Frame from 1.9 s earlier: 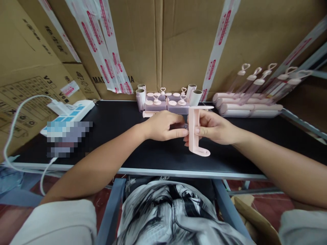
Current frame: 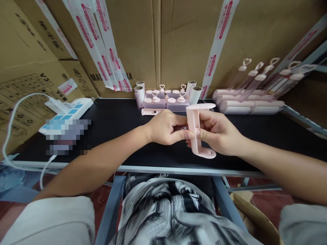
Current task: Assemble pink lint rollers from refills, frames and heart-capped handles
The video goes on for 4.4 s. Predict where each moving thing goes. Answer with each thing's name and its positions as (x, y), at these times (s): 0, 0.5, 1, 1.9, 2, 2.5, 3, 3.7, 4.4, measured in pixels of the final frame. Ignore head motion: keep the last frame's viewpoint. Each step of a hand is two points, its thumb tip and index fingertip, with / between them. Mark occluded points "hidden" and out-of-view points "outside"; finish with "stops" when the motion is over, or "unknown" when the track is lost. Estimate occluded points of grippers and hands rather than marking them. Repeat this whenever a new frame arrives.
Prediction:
pink roller frame: (194, 131) (186, 116) (169, 114) (170, 119) (169, 119) (169, 120) (170, 120) (171, 116) (193, 106)
slim metal tool: (207, 103) (206, 102) (206, 101) (187, 121) (186, 123) (184, 123) (184, 120) (183, 120) (205, 108)
left hand: (196, 139)/(187, 135) (188, 130)/(187, 122) (169, 97)/(164, 119) (175, 101)/(169, 121) (175, 102)/(169, 121) (176, 105)/(167, 123) (178, 107)/(165, 120) (186, 112)/(167, 119) (184, 94)/(175, 111)
right hand: (191, 135)/(189, 128) (186, 130)/(182, 109) (206, 103)/(209, 103) (194, 128)/(186, 128) (192, 127)/(189, 134) (191, 127)/(189, 135) (191, 124)/(186, 129) (190, 124)/(184, 128) (187, 112)/(199, 110)

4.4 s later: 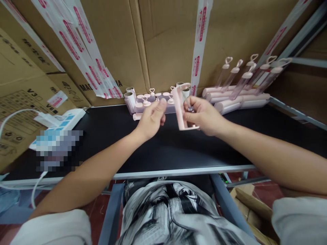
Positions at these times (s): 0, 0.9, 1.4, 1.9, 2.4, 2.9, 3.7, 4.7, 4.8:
pink roller frame: (179, 108) (199, 107) (185, 122) (178, 118) (171, 117) (170, 117) (170, 114) stops
translucent purple handle tube: hidden (159, 116) (141, 102) (142, 102) (142, 103) (149, 104) (161, 111) (186, 103) (186, 103)
slim metal tool: (191, 109) (188, 116) (188, 118) (168, 117) (161, 116) (183, 113) (182, 108) (192, 98) (191, 98)
left hand: (168, 98)/(164, 114) (165, 103)/(155, 100) (146, 86)/(137, 86) (146, 87)/(141, 87) (146, 88)/(141, 88) (150, 90)/(144, 91) (165, 105)/(160, 100) (154, 119)/(145, 122) (156, 118)/(146, 120)
right hand: (173, 115)/(186, 111) (200, 109)/(202, 109) (193, 122)/(190, 124) (178, 114)/(170, 119) (170, 111)/(160, 115) (179, 119)/(180, 109) (172, 113)/(171, 107) (186, 101)/(189, 103) (186, 100)/(188, 103)

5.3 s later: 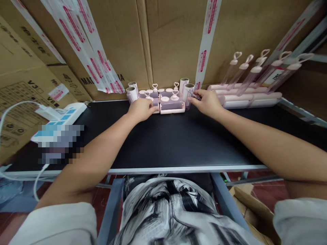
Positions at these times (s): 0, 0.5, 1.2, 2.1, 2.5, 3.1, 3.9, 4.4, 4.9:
translucent purple handle tube: (189, 100) (189, 100) (189, 99) (189, 99) (189, 99) (188, 98) (188, 99) (179, 122) (168, 112)
slim metal tool: (197, 96) (195, 94) (203, 80) (200, 101) (201, 104) stops
left hand: (157, 108)/(150, 110) (157, 104)/(152, 108) (154, 100)/(151, 104) (117, 76)/(118, 85) (124, 84)/(124, 87) (148, 95)/(150, 95) (159, 102)/(160, 104) (178, 126)/(182, 119) (167, 118)/(161, 116)
right hand: (189, 99)/(190, 97) (189, 99)/(192, 94) (206, 84)/(205, 89) (197, 104)/(199, 102) (201, 94)/(199, 88) (191, 100)/(187, 88) (193, 100)/(187, 89) (175, 123)/(171, 121) (175, 95)/(171, 93)

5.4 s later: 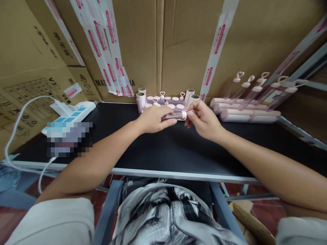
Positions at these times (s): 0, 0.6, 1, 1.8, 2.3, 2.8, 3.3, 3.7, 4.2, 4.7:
translucent purple handle tube: (171, 116) (173, 122) (173, 125) (168, 131) stops
pink heart-shaped cap: (187, 114) (186, 123) (185, 126) (180, 131) stops
white lint refill roll: (194, 100) (194, 100) (194, 100) (193, 105) (195, 105) (190, 105) (174, 116) (171, 108) stops
left hand: (175, 121)/(172, 117) (175, 128)/(168, 124) (176, 130)/(169, 124) (169, 136)/(164, 132) (169, 136)/(164, 132) (178, 124)/(178, 100) (181, 125)/(179, 113) (178, 116)/(175, 104) (177, 114)/(172, 103) (176, 116)/(173, 103)
right hand: (188, 111)/(189, 114) (184, 124)/(180, 123) (181, 127)/(181, 126) (198, 105)/(195, 94) (198, 103)/(196, 102) (198, 99)/(206, 104) (183, 114)/(180, 104) (178, 118)/(177, 107) (179, 117)/(177, 107) (179, 116)/(177, 104)

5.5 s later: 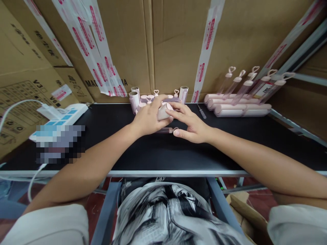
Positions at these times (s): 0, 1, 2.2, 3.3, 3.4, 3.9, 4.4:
white lint refill roll: (164, 112) (150, 107) (150, 101) (156, 107) (156, 107) (155, 110) (151, 106)
round pink end plug: (167, 105) (150, 92) hidden hidden hidden hidden hidden
round pink end plug: (165, 105) (165, 105) (152, 111) (157, 119) (157, 121) (155, 124) hidden
left hand: (170, 119)/(169, 99) (152, 97)/(150, 92) (140, 82)/(149, 93) (153, 87)/(154, 95) (155, 88)/(154, 95) (154, 86)/(161, 98) (148, 87)/(155, 96)
right hand: (173, 134)/(162, 110) (172, 109)/(166, 103) (157, 117)/(151, 115) (153, 123)/(153, 96) (153, 125)/(151, 92) (154, 126)/(144, 111) (175, 121)/(174, 120)

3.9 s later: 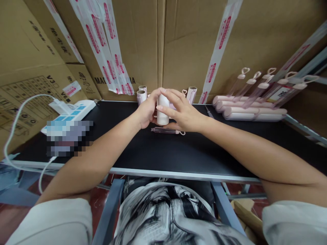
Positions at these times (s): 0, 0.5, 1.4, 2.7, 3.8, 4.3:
pink roller frame: (175, 117) (175, 117) (187, 115) (187, 115) (193, 115) (193, 115)
white lint refill roll: (163, 110) (159, 105) (169, 108) (174, 112) (179, 116) (179, 114)
left hand: (164, 85)/(169, 98) (157, 86)/(163, 95) (162, 84)/(177, 99) (179, 121)/(174, 110) (185, 131)/(180, 109) (187, 128)/(178, 108)
right hand: (161, 125)/(152, 110) (181, 121)/(180, 121) (178, 116)/(180, 98) (180, 124)/(188, 119) (180, 125)/(192, 119) (179, 125)/(188, 116)

